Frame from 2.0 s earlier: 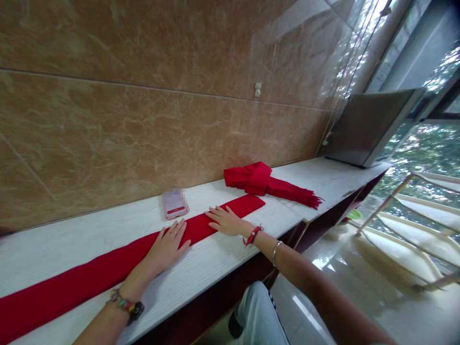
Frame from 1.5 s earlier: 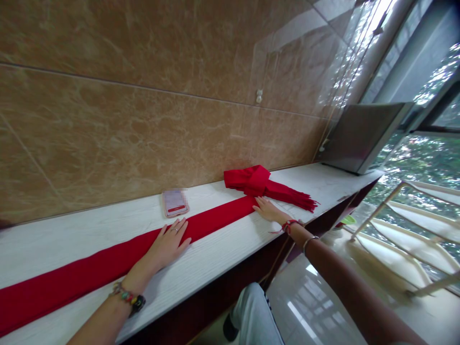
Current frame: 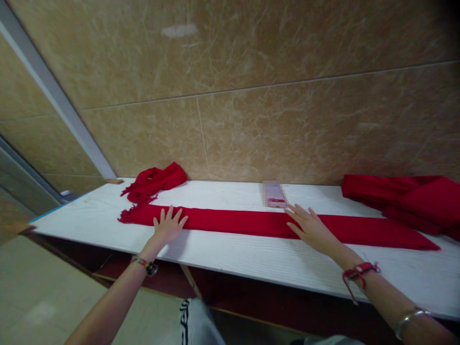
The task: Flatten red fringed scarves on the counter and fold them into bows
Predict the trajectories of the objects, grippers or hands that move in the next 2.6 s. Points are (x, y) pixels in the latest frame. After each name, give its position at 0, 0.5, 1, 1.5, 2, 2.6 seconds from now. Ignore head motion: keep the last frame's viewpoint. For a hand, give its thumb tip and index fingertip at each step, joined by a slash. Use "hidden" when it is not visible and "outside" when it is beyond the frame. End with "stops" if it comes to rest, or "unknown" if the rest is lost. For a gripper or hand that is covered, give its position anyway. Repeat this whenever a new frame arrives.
left hand: (185, 216)/(180, 209) (162, 218)/(166, 211) (165, 211)/(166, 202) (128, 208)/(127, 208) (150, 217)/(153, 210) (184, 221)/(190, 212)
right hand: (287, 224)/(282, 212) (196, 229)/(192, 220) (197, 228)/(192, 221) unknown

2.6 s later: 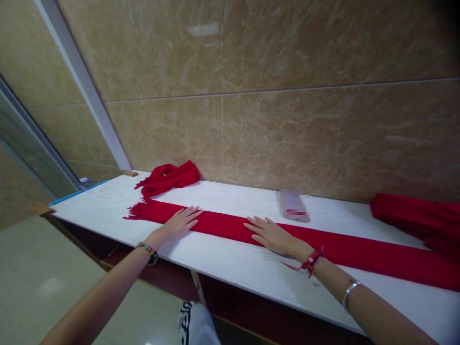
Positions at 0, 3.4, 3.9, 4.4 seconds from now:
red fringed scarf: (284, 235) (250, 209) (267, 214) (261, 214)
right hand: (251, 237)/(243, 225) (346, 215)/(336, 208) (226, 218)/(222, 208) (226, 220)/(219, 214)

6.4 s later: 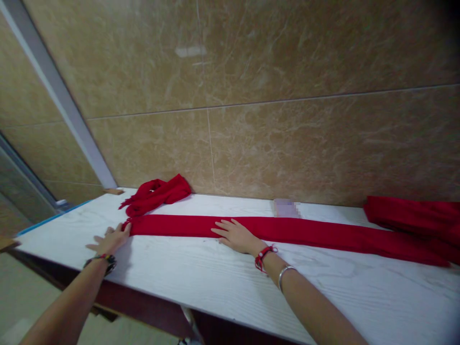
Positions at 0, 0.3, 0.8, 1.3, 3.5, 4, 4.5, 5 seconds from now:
red fringed scarf: (266, 228) (262, 229) (262, 229) (262, 229) (262, 229) (264, 226) (268, 226) (248, 233)
left hand: (136, 226)/(130, 225) (165, 219)/(163, 209) (175, 226)/(176, 216) (201, 224)/(202, 215) (238, 226)/(241, 218) (254, 233)/(254, 221) (263, 238)/(263, 224) (273, 241)/(275, 230)

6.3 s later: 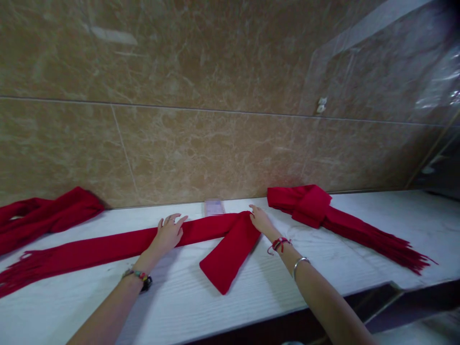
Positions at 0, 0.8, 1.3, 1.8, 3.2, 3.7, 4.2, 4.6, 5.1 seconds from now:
red fringed scarf: (187, 233) (189, 232) (188, 234) (189, 233) (181, 235) (175, 236) (184, 235) (220, 251) (221, 251)
left hand: (183, 227)/(189, 218) (231, 249)/(224, 248) (220, 269)/(221, 264) (230, 252)/(232, 235) unknown
right hand: (252, 215)/(249, 206) (248, 215)/(246, 203) (246, 214)/(243, 203) (247, 213)/(246, 203) (223, 234)/(218, 218) (223, 239)/(215, 228) (222, 237)/(215, 226) (243, 214)/(238, 213) (219, 233)/(216, 225)

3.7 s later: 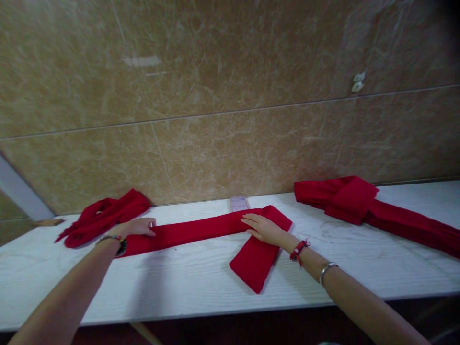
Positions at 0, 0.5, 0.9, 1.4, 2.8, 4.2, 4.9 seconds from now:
red fringed scarf: (205, 228) (213, 227) (248, 243) (248, 241) (246, 242) (246, 239) (242, 245)
left hand: (155, 234)/(153, 231) (171, 196)/(172, 194) (256, 226)/(258, 218) (234, 222)/(238, 218) (207, 207)/(207, 210) (225, 217)/(228, 218) (251, 234)/(251, 226)
right hand: (249, 230)/(241, 220) (248, 228)/(241, 218) (268, 208)/(262, 207) (245, 225)/(242, 218) (267, 241)/(252, 232) (262, 238)/(261, 239) (258, 225)/(254, 225)

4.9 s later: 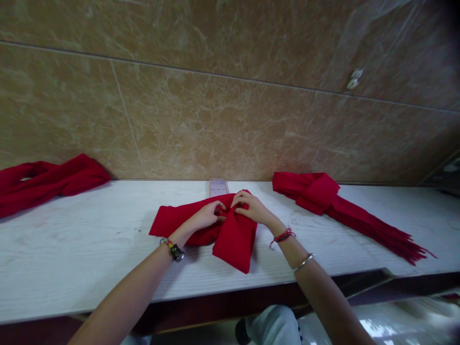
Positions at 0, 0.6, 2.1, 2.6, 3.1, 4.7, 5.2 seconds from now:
red fringed scarf: (216, 230) (219, 228) (230, 225) (238, 231) (226, 220) (229, 225) (227, 227)
left hand: (226, 219)/(227, 212) (226, 223)/(224, 205) (200, 202)/(193, 194) (195, 200)/(195, 196) (186, 186)/(180, 184) (222, 222)/(220, 221) (216, 238)/(214, 226)
right hand: (235, 210)/(231, 210) (242, 207)/(243, 207) (256, 235)/(256, 231) (252, 202)/(257, 196) (241, 191)/(238, 193) (240, 193)/(234, 187) (234, 192)/(238, 194)

